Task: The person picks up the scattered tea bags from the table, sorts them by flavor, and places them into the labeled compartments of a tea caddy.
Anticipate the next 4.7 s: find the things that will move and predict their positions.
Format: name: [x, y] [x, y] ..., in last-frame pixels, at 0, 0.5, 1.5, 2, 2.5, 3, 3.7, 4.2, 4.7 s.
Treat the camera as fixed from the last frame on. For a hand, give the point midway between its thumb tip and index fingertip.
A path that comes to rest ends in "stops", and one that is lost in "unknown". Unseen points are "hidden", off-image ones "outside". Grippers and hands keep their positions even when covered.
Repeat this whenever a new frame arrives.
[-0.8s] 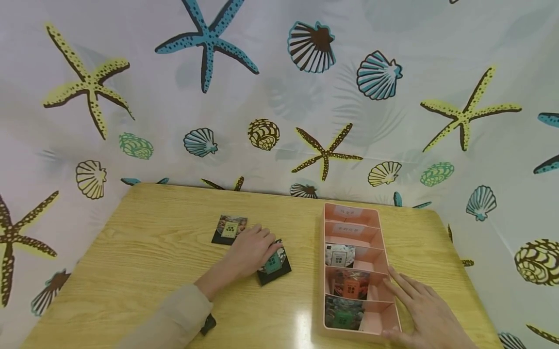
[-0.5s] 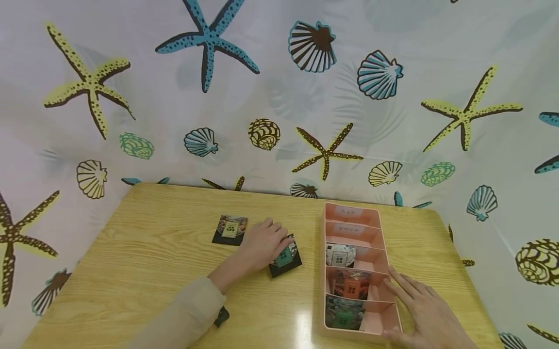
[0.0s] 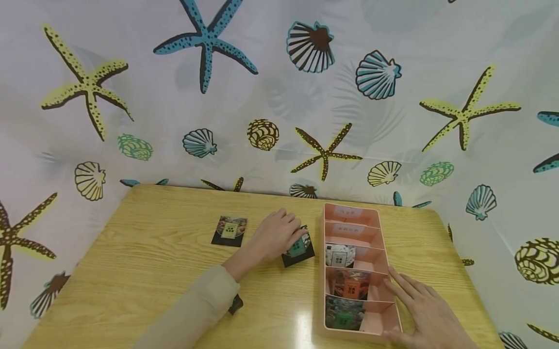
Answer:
teal and black tea bag: [297, 247] [306, 230] [340, 220] [342, 236] stops
left hand: [285, 227] [292, 211] [322, 203] [328, 218] [322, 216] [294, 219] [255, 224] [232, 219] [227, 221]

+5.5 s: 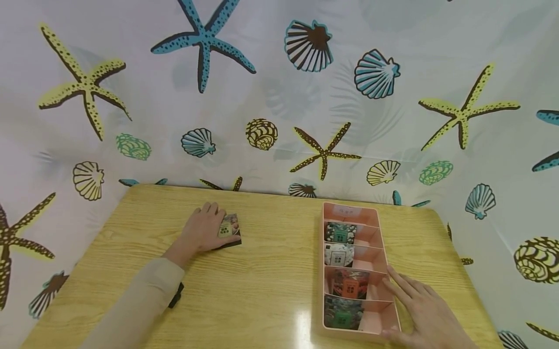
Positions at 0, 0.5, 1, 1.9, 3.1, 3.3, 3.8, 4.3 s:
yellow-green and black tea bag: [226, 231] [226, 232] [233, 232] [271, 223] [317, 204] [325, 202] [337, 204] [341, 203]
left hand: [222, 221] [223, 218] [229, 217] [260, 212] [299, 195] [307, 193] [316, 196] [319, 196]

